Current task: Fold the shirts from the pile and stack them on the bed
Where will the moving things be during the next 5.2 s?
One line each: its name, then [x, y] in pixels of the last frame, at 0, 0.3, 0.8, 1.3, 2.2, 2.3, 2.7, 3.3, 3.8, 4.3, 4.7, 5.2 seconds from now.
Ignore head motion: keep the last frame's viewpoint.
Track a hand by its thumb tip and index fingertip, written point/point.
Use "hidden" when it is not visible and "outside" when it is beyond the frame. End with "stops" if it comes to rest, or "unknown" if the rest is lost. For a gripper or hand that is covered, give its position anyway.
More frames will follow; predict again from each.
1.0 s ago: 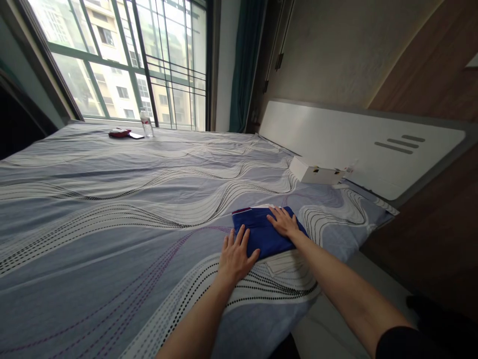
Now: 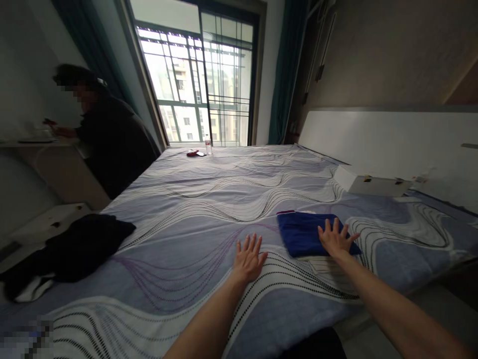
black T-shirt with red logo: [71, 250] [71, 250] [71, 250] [71, 250] [79, 264] [90, 268] [145, 272] [185, 297] [184, 313] [176, 346] [183, 340] [207, 336]
left hand: [265, 254]/[261, 238] [223, 264]/[222, 247] [186, 279]/[189, 260] [168, 262]/[164, 247] [146, 260]/[144, 260] [164, 269]/[164, 267] [212, 296]/[214, 294] [152, 276]/[134, 275] [172, 308]/[171, 285] outside/[51, 358] [176, 311]/[183, 286] [164, 304]/[171, 290]
right hand: [322, 226]/[329, 220] [259, 279]/[262, 260] unknown

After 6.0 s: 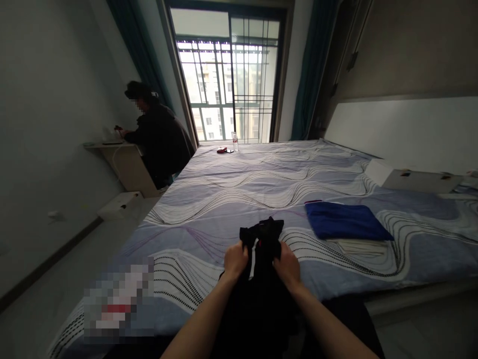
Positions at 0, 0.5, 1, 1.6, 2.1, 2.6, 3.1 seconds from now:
black T-shirt with red logo: [260, 294] [256, 281] [257, 279] [258, 281] [255, 264] [249, 249] [249, 244]
left hand: [247, 245]/[244, 243] [192, 250]/[190, 248] [195, 254]/[201, 241] [227, 235]/[224, 231] [221, 215]/[220, 217] [221, 194]/[219, 195] [221, 188]/[218, 188]
right hand: [280, 254]/[278, 243] [300, 235]/[300, 225] [309, 238]/[307, 233] [293, 230]/[296, 223] [282, 211]/[283, 213] [267, 188]/[268, 188] [265, 183]/[268, 181]

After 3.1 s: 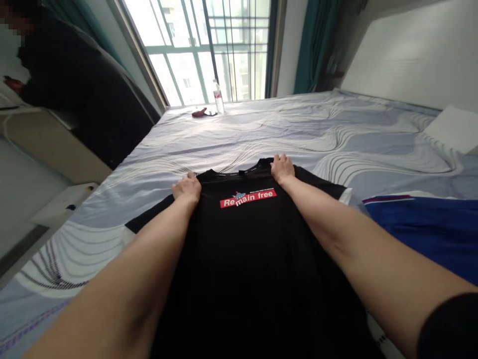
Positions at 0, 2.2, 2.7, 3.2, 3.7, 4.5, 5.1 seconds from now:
black T-shirt with red logo: [254, 264] [264, 327] [264, 327] [263, 309] [263, 333] [281, 312] [250, 325]
left hand: [193, 178]/[189, 177] outside [174, 304]/[173, 268] [104, 264]/[103, 264] [89, 281]/[96, 282] [190, 242]/[178, 237] [124, 253]/[126, 254]
right hand: [274, 162]/[277, 156] outside [275, 343]/[274, 286] [275, 296]/[278, 256] [277, 297]/[280, 256] [275, 296]/[279, 255] [275, 341]/[270, 283]

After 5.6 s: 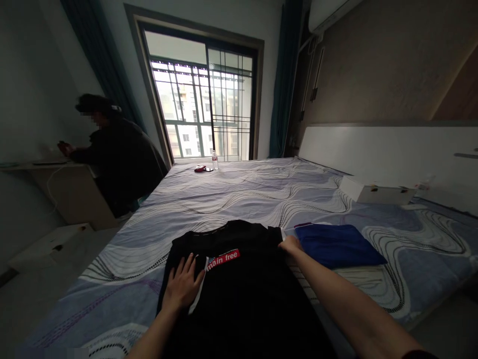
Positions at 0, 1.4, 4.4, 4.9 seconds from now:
black T-shirt with red logo: [235, 297] [226, 292] hidden hidden
left hand: [203, 272]/[196, 259] [184, 229]/[184, 229] unknown
right hand: [279, 243]/[284, 236] [252, 218]/[254, 219] unknown

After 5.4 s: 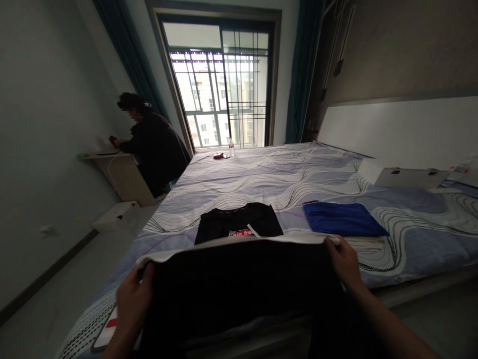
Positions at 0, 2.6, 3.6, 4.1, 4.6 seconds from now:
black T-shirt with red logo: [239, 279] [234, 242] [242, 270] [244, 257] [244, 257]
left hand: [151, 268]/[151, 266] [186, 268]/[183, 271] [184, 293]/[180, 284] [235, 240]/[234, 229] [219, 226]/[214, 218]

